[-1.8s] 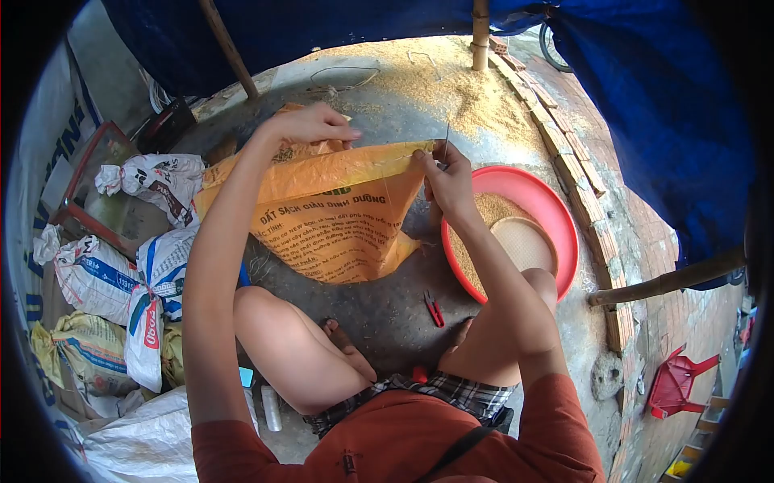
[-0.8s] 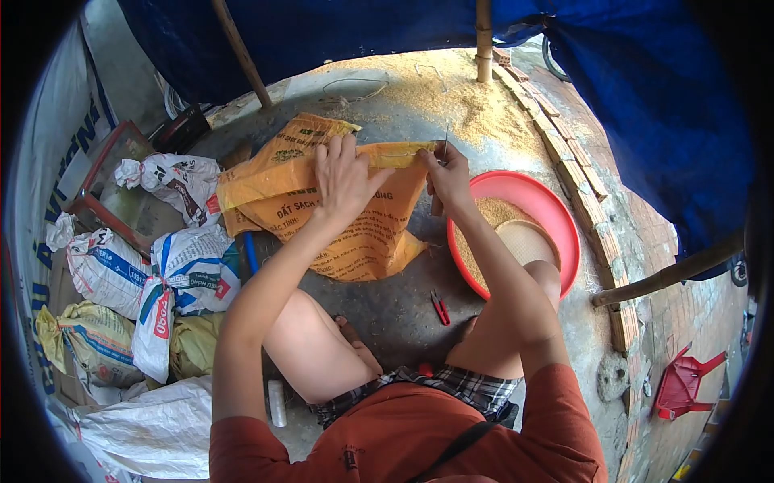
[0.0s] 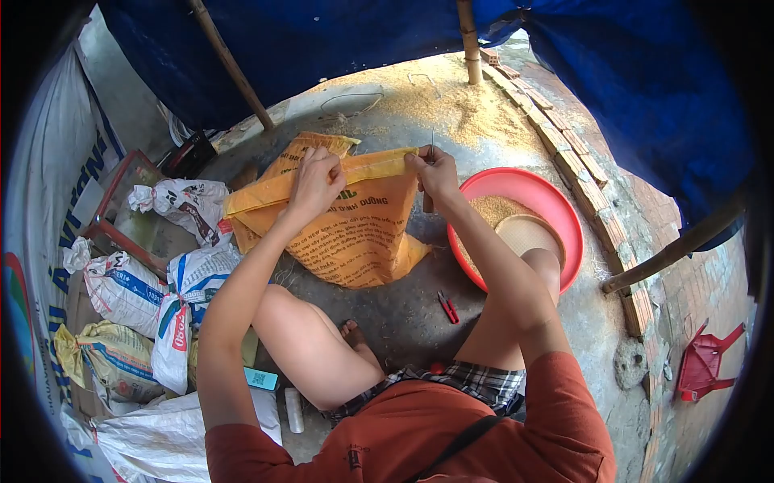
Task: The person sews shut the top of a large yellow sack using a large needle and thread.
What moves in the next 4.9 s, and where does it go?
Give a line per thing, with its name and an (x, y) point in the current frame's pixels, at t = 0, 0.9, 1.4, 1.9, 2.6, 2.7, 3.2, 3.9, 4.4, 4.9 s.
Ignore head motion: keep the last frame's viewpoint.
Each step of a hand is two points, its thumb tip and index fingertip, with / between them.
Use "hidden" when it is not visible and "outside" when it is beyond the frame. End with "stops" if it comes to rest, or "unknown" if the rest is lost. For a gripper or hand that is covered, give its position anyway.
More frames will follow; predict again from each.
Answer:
large yellow printed sack: (340, 219) (338, 216) (334, 210) (333, 207) (333, 210) (336, 210) (345, 200) stops
large needle with wooden handle: (431, 167) (430, 163) (421, 159) (423, 158) (424, 167) (426, 167) (436, 146) (440, 148) stops
thin white thread: (369, 168) (387, 158) (376, 153) (374, 152) (371, 155) (371, 156) (386, 133) (384, 144) stops
left hand: (339, 174)/(331, 176) (371, 168)/(363, 147) (360, 163)/(354, 156) (357, 160)/(352, 154) (337, 176)/(334, 164) (335, 177)/(333, 167) (356, 156)/(346, 147) (349, 148)/(342, 142) (349, 157)/(340, 144) (356, 153)/(349, 143)
right hand: (408, 154)/(411, 159) (403, 150)/(412, 158) (396, 146)/(405, 153) (398, 145)/(404, 151) (398, 156)/(400, 158) (400, 160)/(402, 164) (421, 131)/(417, 135) (418, 129)/(418, 137) stops

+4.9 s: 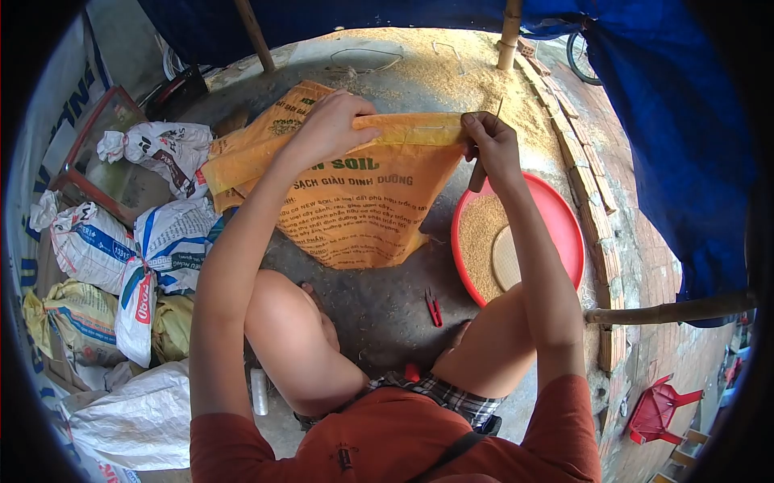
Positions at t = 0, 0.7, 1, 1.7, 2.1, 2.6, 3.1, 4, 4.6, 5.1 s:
large needle with wooden handle: (487, 147) (398, 176) (397, 171) (401, 173) (406, 178) (408, 180) (408, 183) (411, 182) (409, 174) (406, 167)
thin white thread: (417, 128) (417, 128) (412, 125) (417, 125) (418, 126) (423, 126) (423, 125) (426, 136) (427, 143) (385, 132)
left hand: (380, 134)/(371, 118) (373, 132)/(371, 116) (370, 131)/(369, 117) (376, 129)/(375, 121) (377, 127)/(379, 121) (378, 129)/(386, 121) (381, 130)/(389, 121) (395, 141)/(400, 131) (378, 139)/(377, 127) (369, 129)/(361, 118)
right hand: (468, 116)/(463, 129) (384, 182)/(386, 153) (388, 174)/(386, 149) (396, 157)/(376, 153) (395, 163)/(380, 156) (398, 163)/(390, 153) (398, 156)/(386, 151) (399, 152)/(395, 166) (403, 151)/(389, 148) (394, 172)/(389, 157)

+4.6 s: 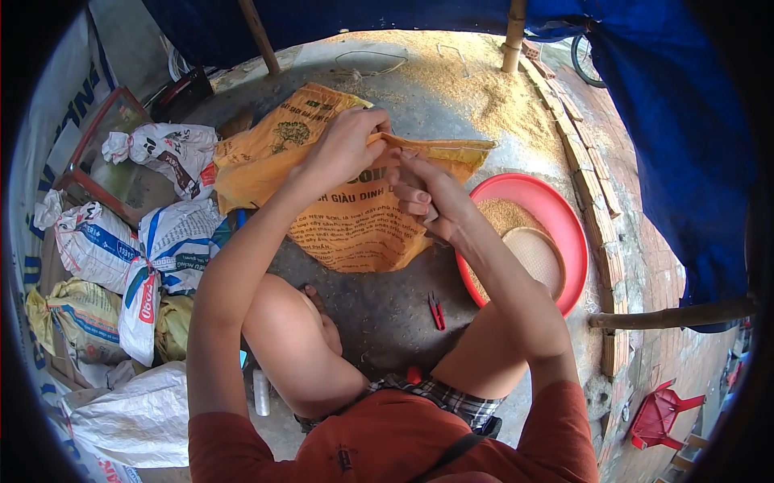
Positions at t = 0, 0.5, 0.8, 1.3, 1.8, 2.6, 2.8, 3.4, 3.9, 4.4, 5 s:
large needle with wooden handle: (411, 179) (408, 171) (411, 178) (407, 182) (402, 188) (402, 189) (401, 187) (408, 184) (407, 187) (413, 202) (418, 174)
thin white thread: (429, 147) (387, 136) (355, 122) (387, 140) (386, 150) (385, 141) (385, 143) (389, 141) (384, 153) (400, 146) (422, 138)
left hand: (380, 143)/(380, 131) (370, 133)/(363, 123) (312, 102)/(303, 101) (373, 135)/(387, 118) (391, 157)/(412, 147) (379, 141)/(381, 139) (377, 141)/(378, 138) (389, 136)/(390, 130) (383, 148)/(384, 151) (390, 160)/(386, 137) (387, 132)/(377, 120)
right hand: (405, 156)/(391, 152) (396, 176)/(391, 161) (400, 183)/(394, 167) (398, 190)/(391, 173) (397, 198)/(389, 182) (390, 192)/(388, 178) (390, 187)/(387, 176) (397, 192)/(394, 175) (403, 196)/(396, 173) (402, 172)/(405, 160) (420, 154)/(397, 136)

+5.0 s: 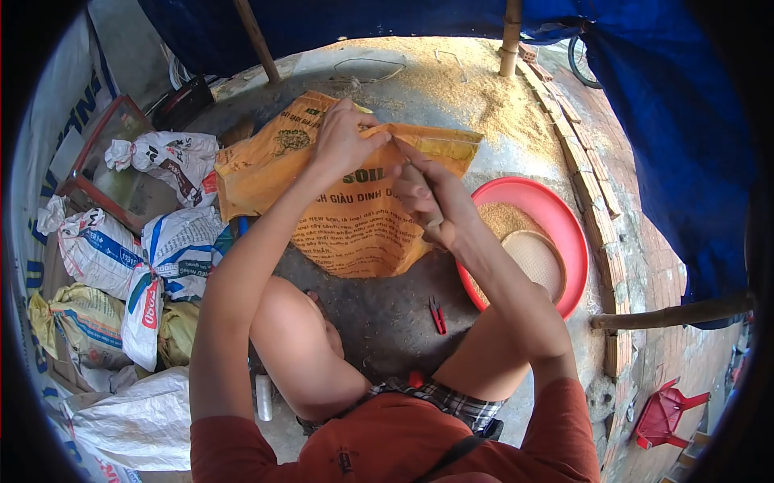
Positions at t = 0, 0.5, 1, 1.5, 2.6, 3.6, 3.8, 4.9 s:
large yellow printed sack: (350, 203) (347, 205) (349, 203) (347, 204) (344, 204) (347, 213) (356, 219) (349, 218)
large needle with wooden handle: (414, 179) (414, 184) (415, 179) (419, 176) (422, 207) (429, 176) (436, 171) (435, 180)
thin white thread: (417, 144) (412, 148) (412, 145) (407, 146) (393, 170) (400, 167) (406, 166) (405, 158)
left hand: (384, 138)/(374, 127) (398, 144)/(383, 128) (398, 137)/(384, 124) (394, 141)/(381, 130) (376, 140)/(367, 129) (380, 171)/(376, 161) (392, 174)/(387, 168) (398, 169)/(392, 161)
right hand: (415, 160)/(393, 142) (407, 186)/(403, 168) (417, 169)/(396, 169) (420, 169)/(407, 167) (412, 208)/(415, 205) (409, 174)/(412, 177) (412, 166)/(411, 176) (412, 160)/(405, 164)

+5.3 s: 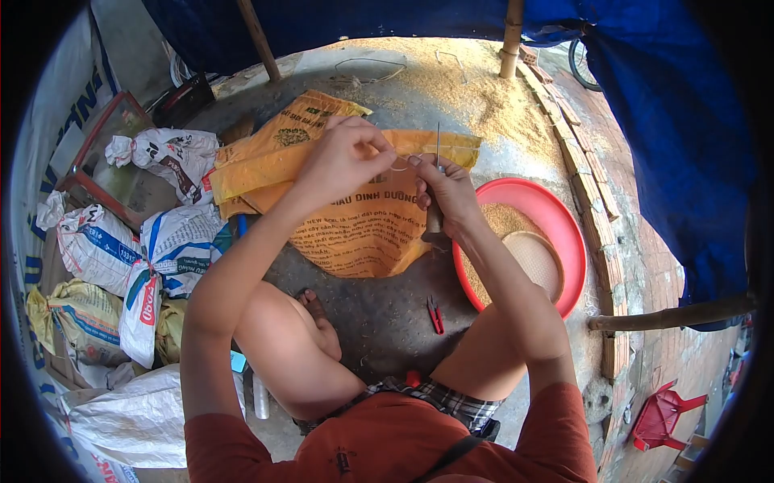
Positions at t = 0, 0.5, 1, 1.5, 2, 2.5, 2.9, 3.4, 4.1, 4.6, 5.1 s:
large needle with wooden handle: (437, 175) (433, 172) (424, 181) (454, 172) (478, 173) (478, 164) (479, 165) (476, 163) (481, 162) (477, 166) (474, 163)
thin white thread: (400, 164) (389, 162) (393, 166) (391, 135) (340, 112) (399, 149) (404, 147) (386, 145) (374, 140) (367, 149) (357, 136)
left hand: (389, 156)/(382, 155) (190, 192)/(209, 198) (383, 110)/(380, 113) (383, 108)/(362, 127) (311, 73)/(318, 88) (394, 165)/(368, 159) (378, 151)/(366, 151) (357, 148)/(348, 150) (348, 145)/(338, 146) (337, 149)/(328, 144) (340, 126)/(335, 114)
right hand: (414, 159)/(410, 167) (406, 164)/(406, 171) (398, 177)/(403, 179) (430, 157)/(432, 159) (463, 137)/(465, 144) (458, 139)/(460, 156) (461, 138)/(461, 156) (456, 138)/(456, 152) (463, 135)/(461, 145) (453, 145)/(456, 148) (451, 143)/(458, 153)

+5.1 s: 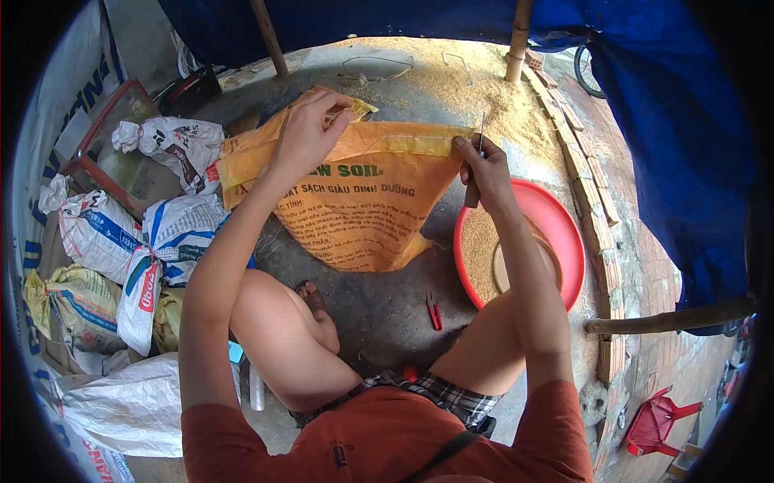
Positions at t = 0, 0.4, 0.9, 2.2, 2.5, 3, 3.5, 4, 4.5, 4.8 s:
thin white thread: (366, 128) (367, 127) (358, 123) (418, 138) (412, 136) (394, 136) (390, 134) (365, 128) (331, 133) (397, 139)
left hand: (350, 117)/(347, 106) (343, 111)/(330, 115) (344, 102)/(327, 107) (403, 136)/(383, 130) (389, 149)/(380, 139) (362, 140)/(350, 136) (357, 140)/(341, 137) (318, 128)/(307, 125) (251, 109)/(244, 104) (357, 132)/(351, 112)

